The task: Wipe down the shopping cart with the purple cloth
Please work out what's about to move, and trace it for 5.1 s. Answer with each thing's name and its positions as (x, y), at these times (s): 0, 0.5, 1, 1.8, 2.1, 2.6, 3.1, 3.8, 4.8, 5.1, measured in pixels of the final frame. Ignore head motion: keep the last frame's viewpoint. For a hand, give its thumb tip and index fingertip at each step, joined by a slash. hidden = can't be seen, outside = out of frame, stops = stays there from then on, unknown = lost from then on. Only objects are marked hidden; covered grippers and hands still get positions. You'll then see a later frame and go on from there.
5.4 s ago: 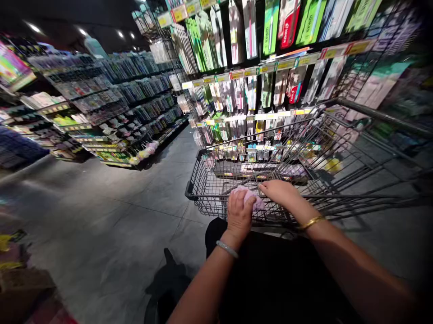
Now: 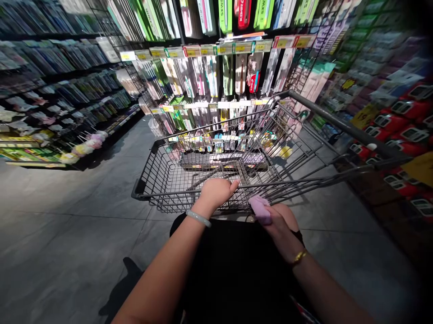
purple cloth: (260, 210) (273, 206) (274, 171) (278, 178) (260, 182) (263, 187) (275, 186) (240, 195) (291, 181) (255, 188)
black wire shopping cart: (233, 169) (234, 172) (230, 171) (234, 170) (230, 173) (238, 179) (248, 180) (251, 186) (234, 183) (227, 179)
left hand: (241, 181)/(227, 194) (242, 181)/(227, 194) (241, 181)/(227, 192) (202, 184)/(195, 196) (203, 185)/(197, 196) (219, 187)/(214, 196) (200, 190)/(194, 199) (204, 195)/(198, 205) (176, 184)/(174, 191) (246, 182)/(233, 191)
right hand: (272, 207)/(272, 202) (276, 200)/(277, 198) (278, 191)/(271, 187) (280, 180)/(276, 180) (267, 182)/(264, 182) (266, 184)/(266, 185) (278, 184)/(276, 186) (239, 198)/(239, 198) (292, 187)/(285, 182) (266, 193)/(259, 189)

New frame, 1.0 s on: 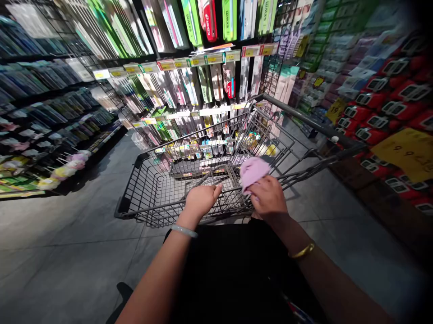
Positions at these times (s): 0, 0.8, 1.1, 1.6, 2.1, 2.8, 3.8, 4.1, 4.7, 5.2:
purple cloth: (253, 173) (257, 178) (242, 184) (245, 189) (256, 186) (223, 200) (269, 180) (237, 191) (277, 184) (272, 179)
black wire shopping cart: (213, 177) (216, 176) (213, 179) (221, 184) (231, 184) (234, 189) (218, 188) (209, 186) (206, 193) (199, 197)
left hand: (223, 186)/(213, 198) (186, 194)/(182, 207) (187, 194)/(183, 206) (203, 194)/(200, 204) (184, 200)/(181, 210) (190, 205)/(185, 215) (160, 198)/(159, 205) (227, 187)/(218, 196) (202, 199)/(196, 210) (184, 206)/(181, 215)
right hand: (258, 191)/(252, 188) (259, 180)/(256, 181) (248, 183)/(245, 184) (247, 186)/(248, 186) (258, 184)/(257, 186) (223, 203)/(224, 203) (271, 185)/(264, 182) (247, 194)/(240, 191) (279, 172)/(281, 176) (295, 172)/(287, 178)

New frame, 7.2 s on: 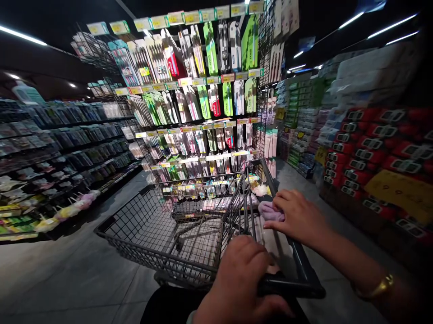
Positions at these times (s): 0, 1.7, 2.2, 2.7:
purple cloth: (271, 212) hidden (281, 234) (247, 250)

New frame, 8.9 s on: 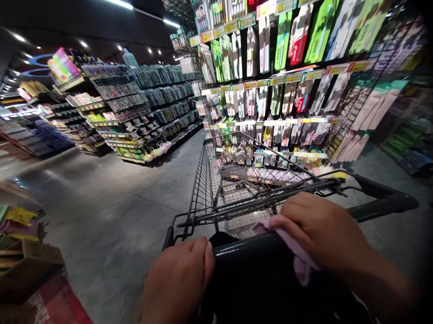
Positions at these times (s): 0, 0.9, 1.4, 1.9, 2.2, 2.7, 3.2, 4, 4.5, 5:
purple cloth: (292, 245) (312, 230) (328, 226) (313, 237) (302, 246) (279, 255) (249, 221) (238, 205) (234, 222) (237, 233)
black wire shopping cart: (247, 189) (245, 193) (233, 191) (223, 188) (218, 190) (216, 192) (211, 194) (203, 196) (208, 198) (224, 201)
left hand: (206, 245)/(202, 258) (249, 233)/(236, 240) (216, 228)/(206, 241) (248, 229)/(240, 245) (227, 239)/(227, 250) (240, 261)/(237, 262) (198, 273)/(207, 271) (150, 268)/(164, 259) (123, 262)/(148, 252) unknown
right hand: (266, 218)/(279, 227) (298, 224)/(292, 212) (313, 225)/(308, 213) unknown

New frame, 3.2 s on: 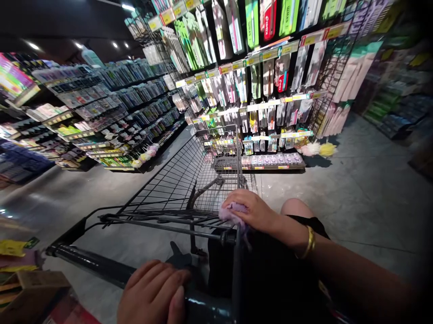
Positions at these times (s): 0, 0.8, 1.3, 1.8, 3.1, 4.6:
purple cloth: (234, 216) (226, 200) (224, 218) (227, 229) (214, 213) (239, 187)
black wire shopping cart: (189, 196) (185, 198) (191, 199) (210, 198) (235, 182) (238, 174)
left hand: (177, 288)/(190, 281) (125, 292)/(146, 276) (95, 292)/(129, 270) unknown
right hand: (227, 210)/(224, 207) (215, 188)/(221, 188) (215, 202)/(221, 202) (213, 208)/(219, 207) (220, 216)/(213, 204) (254, 186)/(246, 175)

